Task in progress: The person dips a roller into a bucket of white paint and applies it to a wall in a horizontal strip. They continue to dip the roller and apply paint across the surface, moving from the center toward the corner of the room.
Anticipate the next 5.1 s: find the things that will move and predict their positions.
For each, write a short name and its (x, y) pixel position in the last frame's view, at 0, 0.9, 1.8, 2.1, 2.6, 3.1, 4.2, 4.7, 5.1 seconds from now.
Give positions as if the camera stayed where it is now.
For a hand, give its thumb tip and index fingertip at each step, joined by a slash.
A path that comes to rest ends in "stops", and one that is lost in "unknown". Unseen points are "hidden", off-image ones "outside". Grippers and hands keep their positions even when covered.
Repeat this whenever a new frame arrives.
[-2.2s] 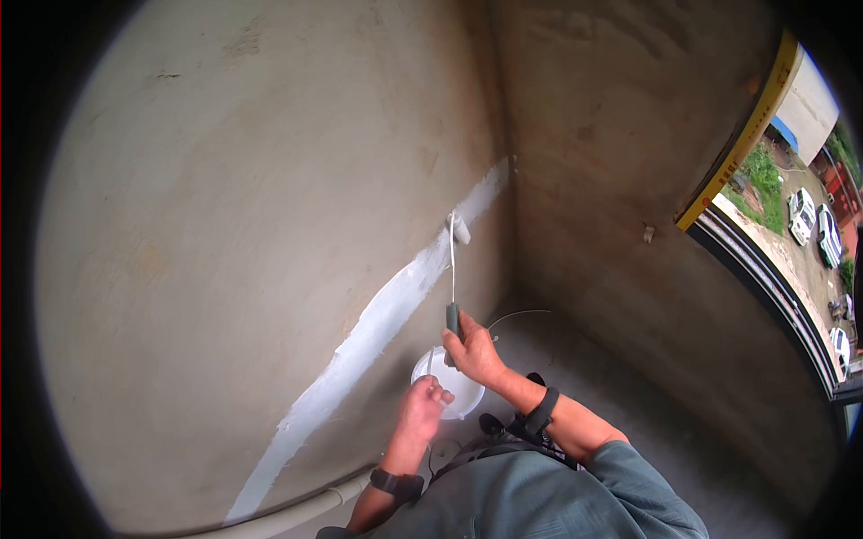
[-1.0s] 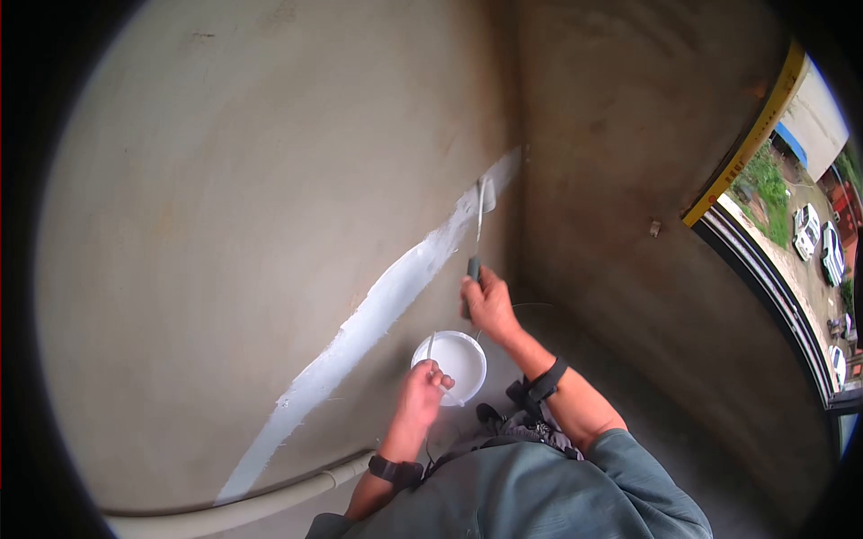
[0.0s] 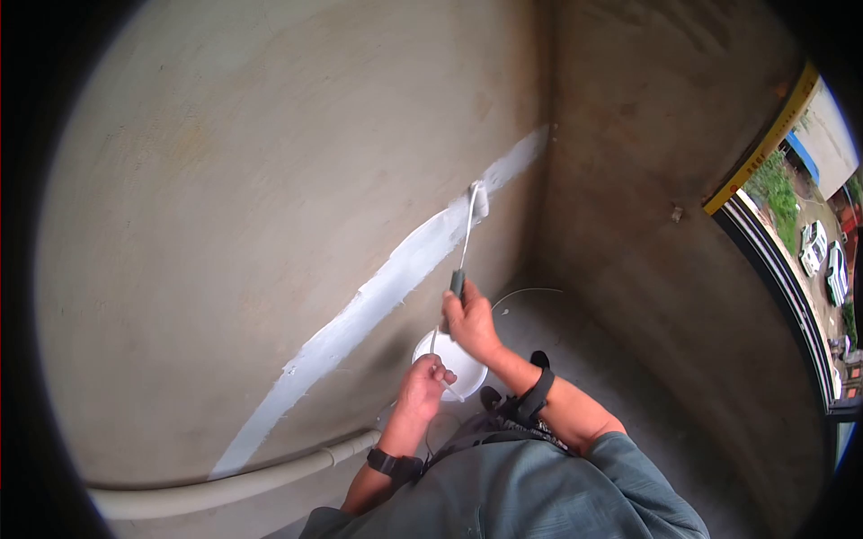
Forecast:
small paint roller with gray handle: (464, 248) (461, 253) (488, 227) (469, 250) (502, 214) (498, 224) (494, 234) stops
white paint bucket: (449, 364) (445, 370) (455, 357) (458, 354) (463, 347) stops
left hand: (432, 358)/(435, 362) (426, 363)/(428, 369) (435, 353)/(437, 358) (438, 347)/(440, 354) stops
right hand: (447, 293)/(449, 295) (444, 301)/(448, 303) (470, 263)/(473, 271) (455, 293)/(456, 295) (483, 247)/(483, 256) (481, 259)/(483, 265) (481, 272)/(485, 275) stops

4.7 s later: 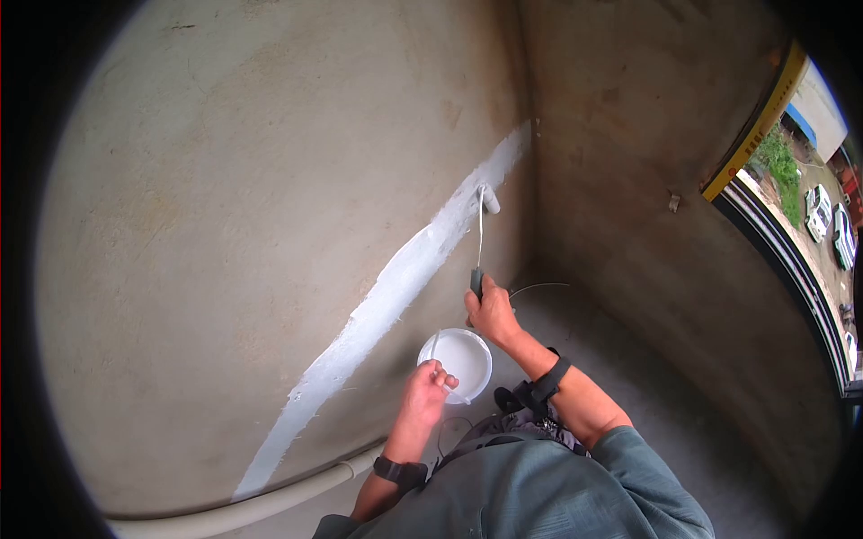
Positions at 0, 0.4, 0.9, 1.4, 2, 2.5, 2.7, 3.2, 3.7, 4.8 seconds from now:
small paint roller with gray handle: (480, 249) (477, 250) (466, 259) (471, 250) (478, 234) (464, 253) (446, 281) (459, 255) (457, 256) (412, 321)
white paint bucket: (454, 365) (456, 362) (455, 360) (455, 359) (451, 361) (451, 362) (448, 367) (440, 375) (440, 376) (426, 393)
left hand: (434, 362)/(436, 370) (435, 359)/(437, 366) (436, 356)/(439, 363) (435, 357)/(437, 364) (432, 359)/(435, 365) (432, 360)/(434, 366) (431, 362)/(433, 367) (422, 374)/(424, 380) (421, 374)/(423, 380) (409, 387)/(418, 385)
right hand: (470, 290)/(478, 291) (466, 291)/(473, 292) (457, 299)/(463, 303) (460, 293)/(464, 299) (463, 275)/(468, 279) (449, 298)/(455, 302) (436, 330)/(445, 326) (445, 301)/(452, 304) (442, 304)/(451, 304) (404, 372)/(409, 367)

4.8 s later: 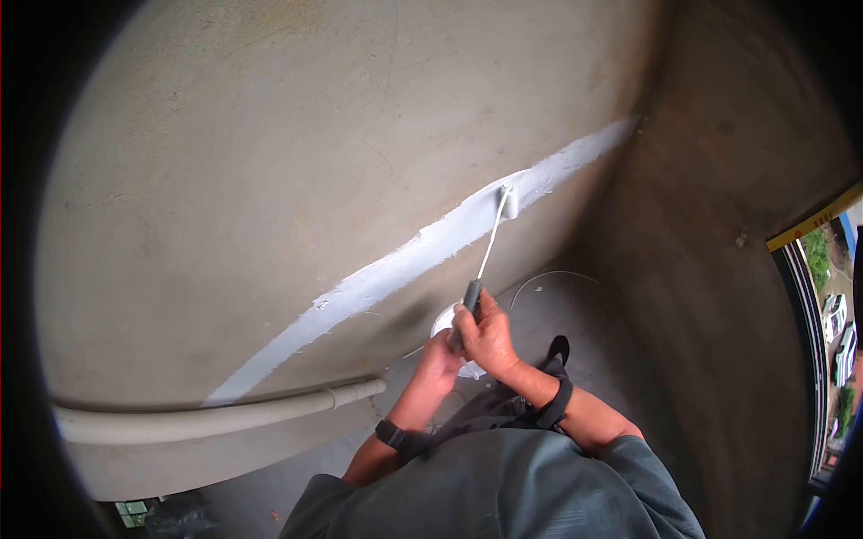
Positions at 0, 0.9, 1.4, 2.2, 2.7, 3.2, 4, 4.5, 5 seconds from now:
small paint roller with gray handle: (485, 257) (525, 223) (463, 279) (516, 227) (504, 237) (514, 230) (533, 218) (556, 219) (580, 280)
white paint bucket: (465, 340) (454, 347) (461, 346) (458, 341) (467, 334) (469, 334) (483, 331) (505, 310) (535, 286)
left hand: (450, 328)/(459, 329) (437, 343)/(440, 350) (439, 341)/(450, 337) (440, 337)/(442, 344) (450, 327)/(452, 335) (453, 328)/(453, 335) (464, 323)/(464, 331) (482, 306)/(484, 315) (515, 279)/(517, 285)
right hand: (460, 308)/(464, 305) (493, 265)/(495, 267) (441, 332)/(453, 313) (487, 268)/(490, 266) (477, 281)/(479, 281) (486, 273)/(487, 274) (509, 259)/(512, 258) (545, 262)/(544, 261) (623, 331)/(620, 305)

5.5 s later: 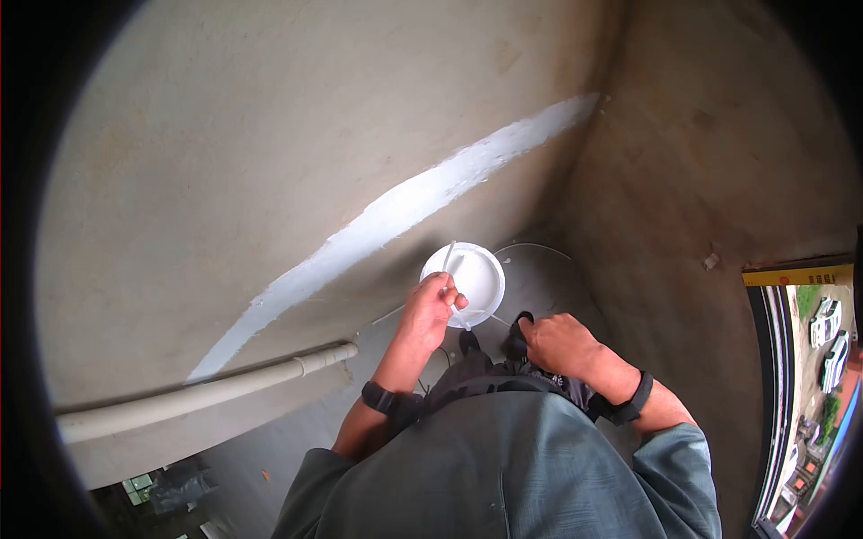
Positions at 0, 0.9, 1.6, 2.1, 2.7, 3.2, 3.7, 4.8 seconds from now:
small paint roller with gray handle: (491, 315) (490, 316) (488, 313) (488, 308) (490, 308) (497, 299) (501, 292) (498, 290)
white paint bucket: (462, 284) (459, 287) (456, 288) (443, 291) (438, 293) (442, 289) stops
left hand: (445, 275)/(448, 284) (445, 279)/(447, 286) (440, 280)/(445, 289) (435, 279)/(438, 288) (429, 279)/(435, 288) stops
right hand: (534, 343)/(536, 332) (536, 347)/(536, 332) (538, 343)/(540, 330) (543, 346)/(535, 317) (547, 348)/(541, 320) (545, 340)/(558, 327) (553, 331)/(557, 310) (547, 324)/(548, 305)

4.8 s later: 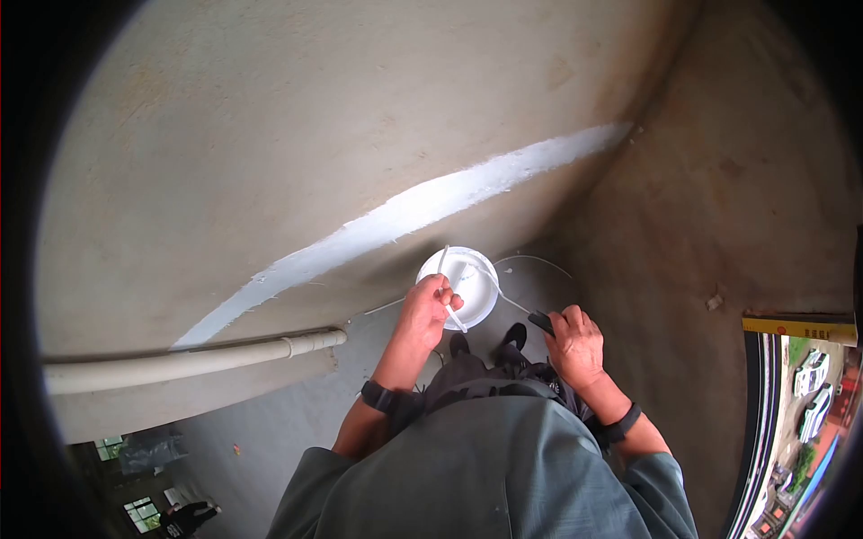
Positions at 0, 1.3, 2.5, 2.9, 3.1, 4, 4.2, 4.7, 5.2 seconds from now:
small paint roller with gray handle: (507, 299) (506, 311) (543, 240) (584, 225) (582, 219) (479, 257) (516, 237) (564, 207) (502, 242)
white paint bucket: (457, 287) (457, 292) (454, 284) (450, 294) (447, 298) (416, 310) (413, 310) (427, 309) (431, 308)
left hand: (441, 277)/(444, 284) (439, 281)/(442, 285) (430, 274)/(432, 283) (426, 284)/(427, 293) (421, 289)/(423, 297) (396, 299)/(395, 307) (392, 300)/(392, 307) (400, 298)/(400, 304) (409, 299)/(408, 306)
right hand: (549, 338)/(554, 321) (553, 345)/(554, 342) (560, 288)/(566, 281) (589, 270)/(594, 268) (577, 264)/(576, 268) (458, 309)/(470, 304) (487, 282)/(496, 282) (528, 243)/(534, 249) (471, 293)/(495, 282)

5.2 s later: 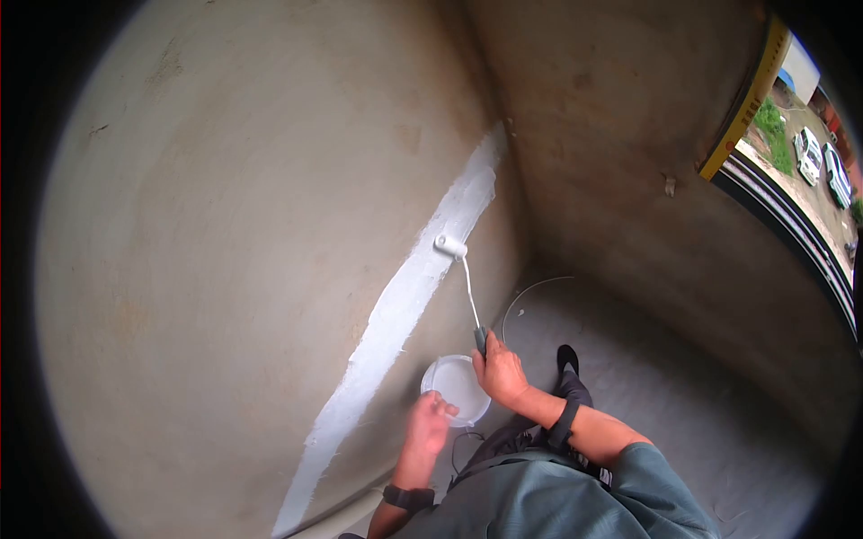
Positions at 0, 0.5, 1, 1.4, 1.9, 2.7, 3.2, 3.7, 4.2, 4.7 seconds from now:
small paint roller with gray handle: (471, 298) (485, 240) (470, 285) (472, 266) (474, 270) (510, 208) (525, 193) (527, 183) stops
white paint bucket: (456, 389) (458, 385) (460, 388) (455, 396) (458, 399) (478, 375) (492, 359) stops
left hand: (433, 393)/(436, 399) (436, 387)/(439, 395) (440, 389)/(442, 394) (434, 395)/(437, 402) (435, 398)/(439, 404) (453, 376)/(458, 383) (467, 361)/(469, 370) (467, 361)/(472, 368) stops
right hand: (476, 355)/(490, 333) (477, 295)/(491, 284) (472, 345)/(486, 325) (468, 325)/(481, 310) (475, 328)/(487, 317) (509, 261)/(522, 249) (526, 242)/(539, 235) (531, 229)/(541, 228) (536, 223)/(545, 223) (538, 226)/(547, 224)

